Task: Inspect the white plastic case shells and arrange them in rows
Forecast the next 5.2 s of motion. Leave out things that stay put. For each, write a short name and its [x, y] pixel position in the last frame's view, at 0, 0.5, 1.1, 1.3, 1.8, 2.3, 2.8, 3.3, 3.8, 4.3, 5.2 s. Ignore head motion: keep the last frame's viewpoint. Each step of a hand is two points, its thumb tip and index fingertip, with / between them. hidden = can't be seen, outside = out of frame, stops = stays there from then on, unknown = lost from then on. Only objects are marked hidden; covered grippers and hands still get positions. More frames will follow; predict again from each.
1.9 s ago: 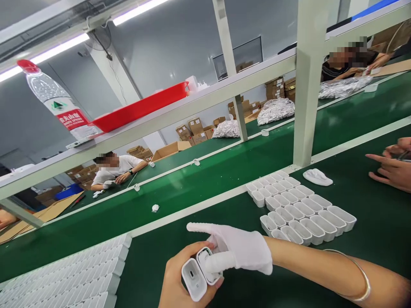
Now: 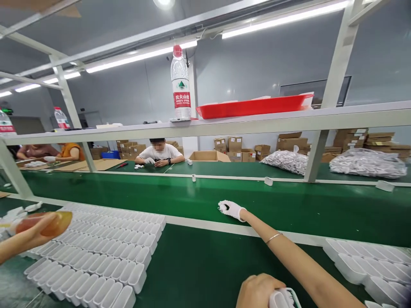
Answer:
pair of white plastic case shells: [284, 299] [281, 294] [291, 300] [296, 307] outside outside outside outside outside outside outside
small circuit board with white pad: [292, 301] [285, 291] [289, 294] [295, 301] hidden hidden hidden hidden outside outside hidden
small circuit board with white pad: [310, 222] [314, 237] hidden hidden [390, 305] [344, 299] [329, 303] [327, 299] [358, 307] outside outside
left hand: outside/[286, 293] outside/[281, 284] [302, 305]/[282, 290] outside/[294, 299] outside outside outside outside outside outside outside

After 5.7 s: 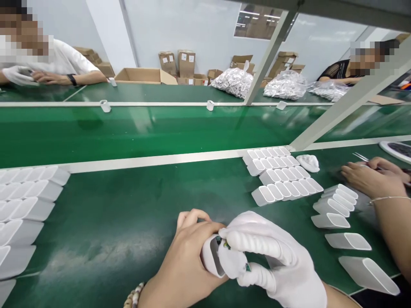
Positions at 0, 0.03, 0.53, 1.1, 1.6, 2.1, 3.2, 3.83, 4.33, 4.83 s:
pair of white plastic case shells: [214, 255] [215, 255] [218, 253] [224, 258] [265, 296] [267, 158] [351, 135] stops
small circuit board with white pad: hidden hidden hidden [236, 249] [234, 261] [197, 152] hidden hidden hidden hidden
small circuit board with white pad: [232, 260] [232, 260] [226, 261] [222, 265] [213, 269] [186, 154] hidden hidden hidden hidden
row of white plastic case shells: [334, 210] [334, 210] [334, 210] [334, 210] [334, 210] [334, 210] [318, 207] [306, 201] [298, 204] [287, 209]
white plastic case shell: [367, 275] [367, 275] [367, 275] [367, 275] [367, 275] [367, 275] [367, 275] [336, 236] [328, 239] [305, 241]
left hand: [226, 265]/[231, 243] [226, 265]/[231, 241] [226, 264]/[231, 243] [231, 275]/[237, 245] [246, 287]/[238, 246] [206, 161]/[193, 153] unknown
right hand: [240, 281]/[229, 236] [240, 281]/[229, 236] [235, 271]/[220, 238] [229, 286]/[208, 214] [260, 293]/[204, 196] [378, 287]/[392, 256] [340, 197]/[330, 186] [327, 188]/[318, 181] [316, 189]/[313, 184] [308, 196]/[308, 186]

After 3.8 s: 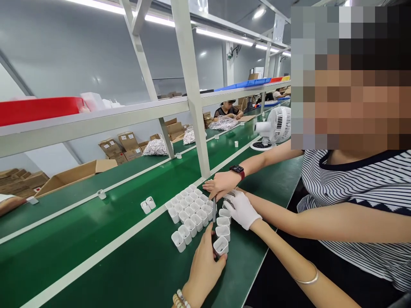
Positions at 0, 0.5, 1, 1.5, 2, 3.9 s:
row of white plastic case shells: [224, 219] [222, 224] [214, 237] [213, 237] [210, 230] hidden
white plastic case shell: [221, 246] [220, 252] [199, 270] [193, 271] [184, 265] [103, 282]
left hand: [222, 257]/[215, 225] [224, 258]/[213, 234] [204, 280]/[199, 248] [198, 282]/[191, 254] [188, 277]/[185, 253] [126, 281]/[113, 274]
right hand: [225, 203]/[221, 199] [222, 206]/[221, 203] [217, 217]/[216, 207] [219, 262]/[226, 233] [203, 246]/[221, 225] unknown

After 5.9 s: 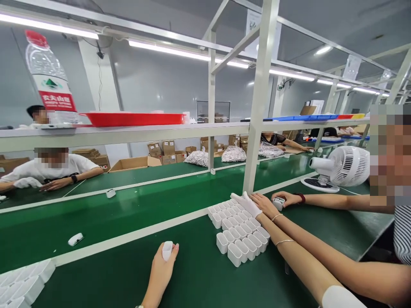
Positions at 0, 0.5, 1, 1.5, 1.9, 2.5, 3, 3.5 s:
white plastic case shell: [167, 251] [160, 250] [177, 274] [209, 301] [200, 294] [201, 294] [163, 255] [162, 260]
small circuit board with white pad: [75, 240] [75, 240] [75, 240] [75, 240] [75, 240] [75, 240] [75, 240] [142, 211]
left hand: [180, 244]/[176, 252] [174, 243]/[170, 248] [195, 282]/[190, 287] outside [220, 305]/[219, 307] [210, 304]/[213, 300] [168, 259]/[166, 256] [161, 262]/[164, 260]
right hand: [247, 205]/[245, 201] [272, 191]/[263, 192] [264, 195]/[260, 191] [264, 198]/[260, 190] [263, 198]/[258, 192] [233, 262]/[231, 227] [170, 234]/[164, 218] [143, 215]/[148, 214]

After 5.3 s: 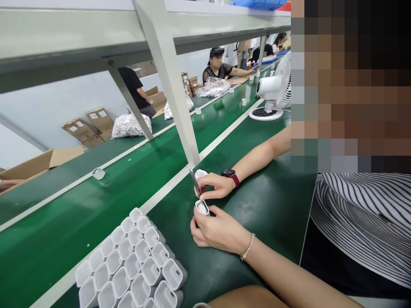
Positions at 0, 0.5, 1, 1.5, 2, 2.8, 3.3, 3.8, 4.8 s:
right hand: [204, 208]/[193, 223] [193, 229]/[187, 232] unknown

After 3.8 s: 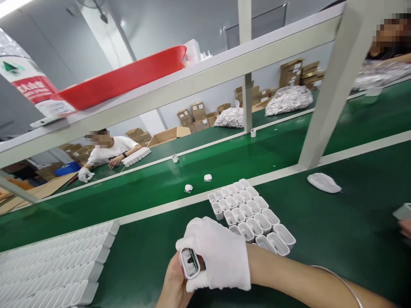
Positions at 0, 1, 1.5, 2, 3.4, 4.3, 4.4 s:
white plastic case shell: [189, 263] [250, 169] stops
white plastic case shell: hidden [215, 243] [206, 242] [194, 244] [185, 249] [190, 249] [189, 249]
small circuit board with white pad: [208, 178] [219, 193] [225, 199] [224, 204] stops
small circuit board with white pad: [188, 188] [188, 188] [188, 188] [210, 177] [194, 244] [189, 247] [188, 247]
left hand: [172, 262]/[200, 253] [218, 250]/[213, 236] [209, 248]/[204, 236] [195, 250]/[193, 236] [186, 258]/[183, 237] [191, 261]/[187, 238] [191, 261]/[187, 238]

